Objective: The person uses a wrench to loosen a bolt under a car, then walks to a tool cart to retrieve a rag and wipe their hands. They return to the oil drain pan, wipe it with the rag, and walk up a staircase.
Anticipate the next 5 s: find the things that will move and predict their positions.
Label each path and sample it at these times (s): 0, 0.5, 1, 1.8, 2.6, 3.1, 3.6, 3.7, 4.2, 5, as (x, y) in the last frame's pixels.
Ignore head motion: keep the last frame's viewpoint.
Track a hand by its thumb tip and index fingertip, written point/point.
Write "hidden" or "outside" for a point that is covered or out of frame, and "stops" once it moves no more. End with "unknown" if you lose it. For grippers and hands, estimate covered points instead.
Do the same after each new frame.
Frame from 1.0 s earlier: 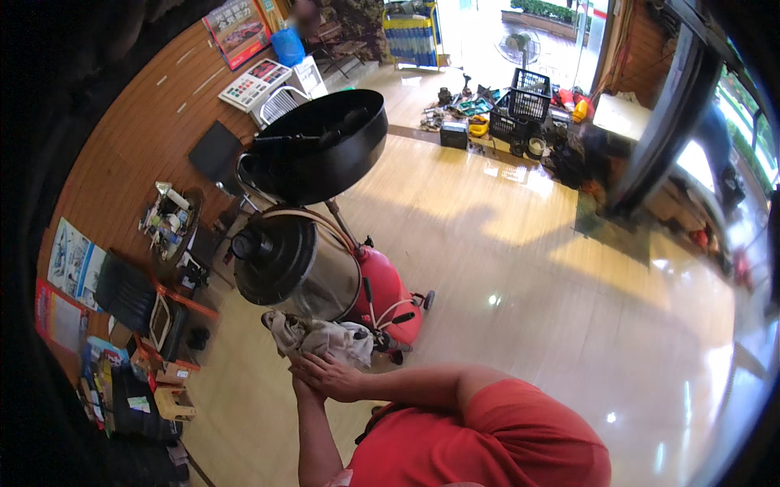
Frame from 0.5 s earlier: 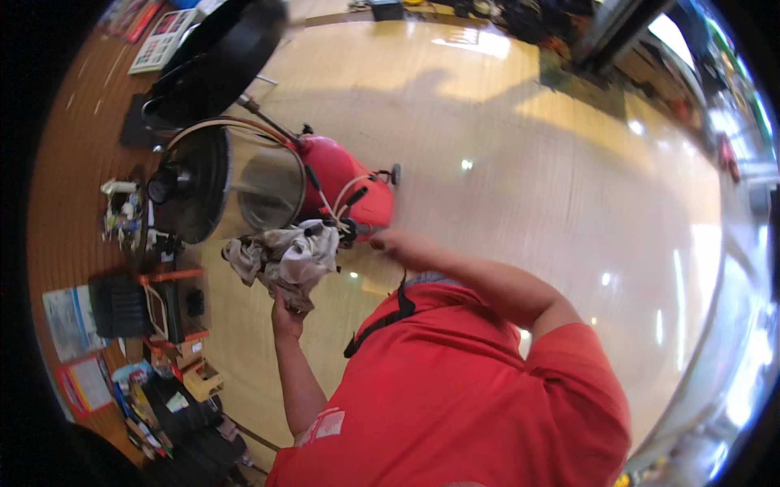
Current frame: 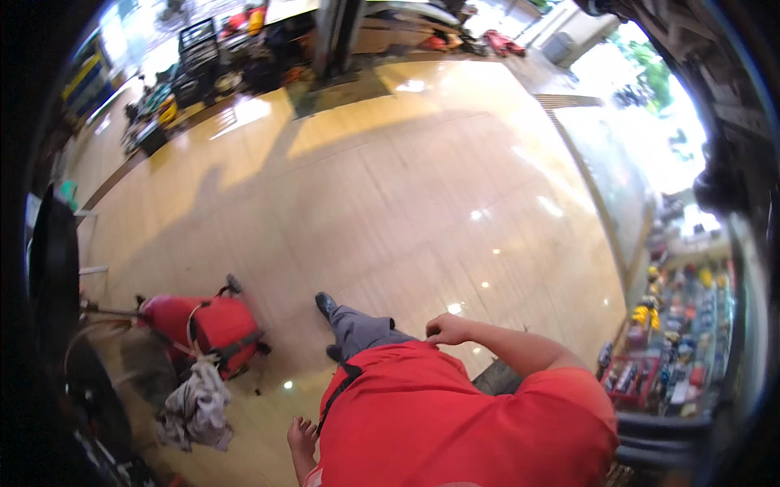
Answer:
left hand: (290, 417)/(298, 416) (316, 378)/(314, 378) (341, 346)/(346, 345) (284, 262)/(292, 269) (201, 159)/(205, 168) (187, 182)/(191, 184) (90, 158)/(91, 163) (93, 142)/(94, 146) (74, 190)/(76, 191) (59, 144)/(59, 147)
right hand: (429, 343)/(430, 338) (458, 316)/(450, 314) (467, 260)/(463, 269) (410, 145)/(408, 150) (271, 70)/(272, 73) (230, 65)/(234, 66) (172, 85)/(176, 87) (166, 85)/(170, 87) (117, 89)/(121, 90) (97, 102)/(99, 102)

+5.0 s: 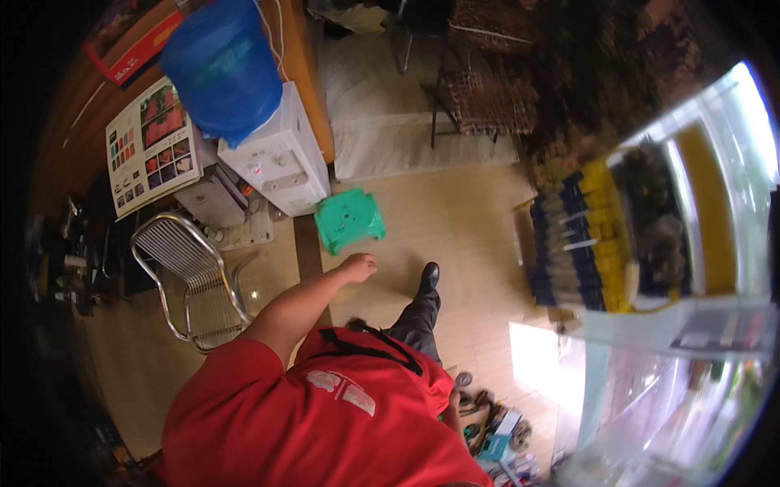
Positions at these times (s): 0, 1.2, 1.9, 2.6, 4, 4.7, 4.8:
left hand: (372, 271)/(370, 268) (359, 93)/(355, 99) (327, 66)/(322, 72) (265, 35)/(266, 37) (169, 32)/(170, 35) (135, 28)/(134, 32) (129, 31)/(128, 35)
right hand: (441, 381)/(440, 383) (461, 108)/(462, 116) (403, 17)/(407, 22) outside outside outside (156, 5)/(156, 8)

